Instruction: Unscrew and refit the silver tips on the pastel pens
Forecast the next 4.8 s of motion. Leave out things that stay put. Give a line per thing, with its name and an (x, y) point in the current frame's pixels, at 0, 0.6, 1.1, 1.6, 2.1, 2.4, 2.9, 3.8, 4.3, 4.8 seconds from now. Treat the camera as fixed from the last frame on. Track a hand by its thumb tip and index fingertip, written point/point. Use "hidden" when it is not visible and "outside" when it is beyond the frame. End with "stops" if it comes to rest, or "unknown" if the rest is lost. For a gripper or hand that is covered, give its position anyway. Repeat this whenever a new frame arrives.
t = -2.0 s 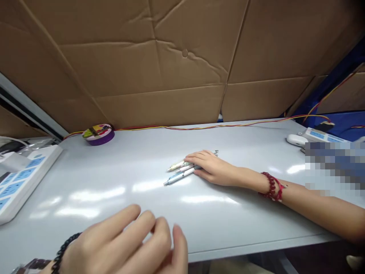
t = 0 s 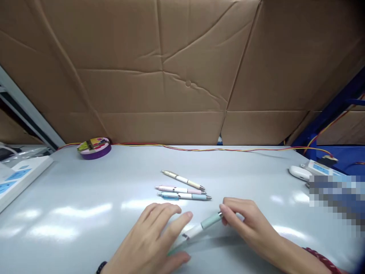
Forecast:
mint green pen: (195, 231) (193, 252) (167, 259) (168, 259) (169, 258) (170, 256) (172, 254) (157, 210) stops
light blue pen: (184, 196) (184, 196) (184, 196) (184, 196) (184, 196) (184, 196) (184, 196) (184, 196) (189, 220) (195, 263)
silver cone pen tip: (221, 215) (208, 246) (205, 256) (206, 249) (206, 250) (213, 256) (221, 213) hidden hidden (221, 205)
silver cone pen tip: (209, 198) (209, 198) (209, 198) (209, 198) (209, 198) (209, 198) (209, 198) (211, 199) (223, 222) (221, 230)
left hand: (188, 246)/(192, 220) (186, 256)/(196, 255) (188, 260)/(185, 269) (183, 256)/(195, 258) unknown
right hand: (222, 206)/(232, 229) (209, 263)/(208, 249) (209, 258)/(216, 264) (207, 258)/(206, 254) (210, 252)/(209, 255) (219, 258)/(218, 270) (225, 215)/(224, 217) (215, 202)/(211, 198) (226, 221)/(225, 224) (220, 244)/(225, 254)

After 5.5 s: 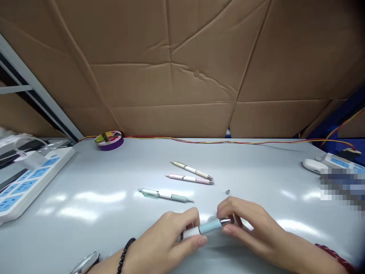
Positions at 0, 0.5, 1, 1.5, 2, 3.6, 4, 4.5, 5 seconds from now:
light blue pen: (193, 232) (199, 229) (196, 231) (194, 227) (192, 224) (171, 197) stops
pastel pink pen: (190, 179) (190, 179) (190, 179) (190, 179) (190, 179) (207, 240) (206, 236) (202, 231) (203, 231)
silver cone pen tip: (225, 221) (222, 221) (235, 224) (227, 226) (229, 183) stops
silver cone pen tip: (212, 183) (212, 183) (212, 183) (212, 183) (212, 183) (222, 240) (216, 231) (216, 226) (216, 227)
left hand: (204, 241)/(195, 242) (197, 227)/(209, 225) (196, 240)/(216, 225) (196, 236)/(220, 229) (193, 227)/(205, 217) unknown
right hand: (226, 226)/(225, 229) (224, 223)/(221, 226) (234, 228)/(229, 225) (226, 232)/(219, 229) (235, 184)/(229, 186) (225, 240)/(227, 248) (221, 233)/(224, 243) (215, 243)/(211, 226) (217, 238)/(213, 223)

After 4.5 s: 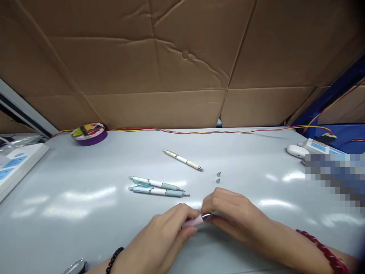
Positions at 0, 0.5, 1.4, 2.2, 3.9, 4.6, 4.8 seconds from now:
pastel pink pen: (192, 223) (193, 222) hidden (162, 199) (164, 195) stops
pale yellow pen: (182, 160) (182, 160) (182, 160) (182, 160) (186, 230) (193, 222) (183, 223)
silver cone pen tip: (206, 216) (206, 217) (210, 214) (229, 177) stops
silver cone pen tip: (201, 169) (201, 169) (201, 169) (201, 169) (216, 218) (212, 217) (215, 218)
left hand: (190, 228)/(198, 230) (189, 225)/(198, 225) (186, 223)/(205, 215) (176, 207)/(181, 211) (190, 237)/(195, 222) (195, 230)/(202, 211) (179, 222)/(208, 211)
right hand: (205, 233)/(202, 217) (207, 228)/(203, 213) (210, 216)/(206, 213) (233, 177)/(226, 181) (213, 220)/(220, 231) (213, 217)/(210, 220) (216, 216)/(213, 218)

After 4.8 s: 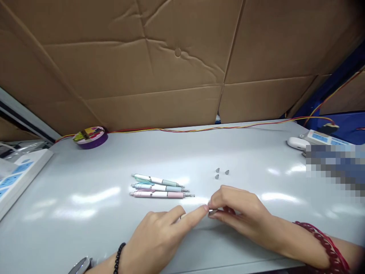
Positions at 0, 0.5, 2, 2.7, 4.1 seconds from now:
pale yellow pen: (182, 218) (158, 208) (164, 204) (173, 215) (179, 222)
silver cone pen tip: (212, 213) hidden (221, 192) (210, 210) (206, 210)
left hand: (178, 218)/(206, 207) (167, 209)/(189, 202) (164, 207)/(160, 210) (174, 219)/(168, 222) (177, 219)/(173, 239)
right hand: (214, 211)/(211, 213) (217, 188)/(230, 201) (225, 194)/(220, 194) (217, 214)/(211, 215) (209, 215)/(208, 213)

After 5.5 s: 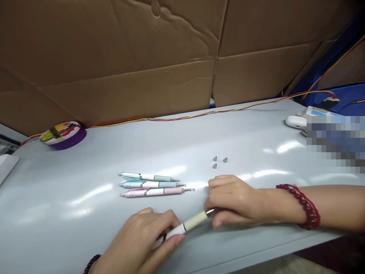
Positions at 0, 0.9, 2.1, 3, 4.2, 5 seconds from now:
pale yellow pen: (178, 231) (178, 215) (176, 221) (177, 223) (198, 239) (196, 139)
silver cone pen tip: (210, 212) (202, 198) (206, 205) (211, 206) (204, 202) (230, 132)
left hand: (182, 232)/(174, 245) (177, 219)/(180, 231) (177, 230)/(178, 228) (167, 226)/(183, 228) (191, 273)/outside (166, 211)/(180, 194)
right hand: (215, 231)/(209, 215) (211, 220)/(195, 196) (202, 211)/(207, 212) (208, 211)/(212, 214) (201, 213)/(204, 210) (226, 133)/(224, 134)

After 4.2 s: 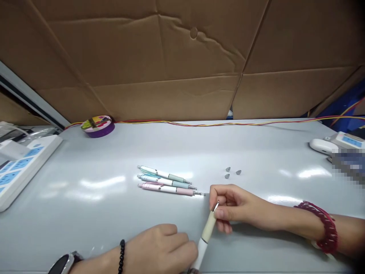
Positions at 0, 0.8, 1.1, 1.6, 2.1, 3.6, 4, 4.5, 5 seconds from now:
pastel pink pen: (171, 190) (171, 190) (170, 190) (172, 197) (180, 198) (183, 200) (187, 206) (188, 205) (192, 213)
pale yellow pen: (204, 242) (213, 146) (201, 152) (198, 168) stops
silver cone pen tip: (227, 177) (227, 177) (227, 177) hidden hidden (226, 199) (223, 201) (226, 199) (218, 204)
silver cone pen tip: (216, 206) (249, 146) (225, 153) (221, 166) stops
left hand: (194, 272)/(180, 272) (178, 207)/(193, 194) (176, 201)/(189, 193) (175, 201)/(191, 190) (176, 202)/(181, 200) (180, 204)/(182, 207) (186, 209)/(184, 212) (186, 208)/(184, 210) (193, 216)/(188, 217)
right hand: (214, 215)/(215, 213) (245, 146)/(242, 146) (224, 153)/(222, 154) (226, 161)/(222, 160) (224, 168)/(226, 171) (228, 203)/(222, 200) (224, 205)/(218, 210) (229, 204)/(231, 195) (218, 210)/(214, 207)

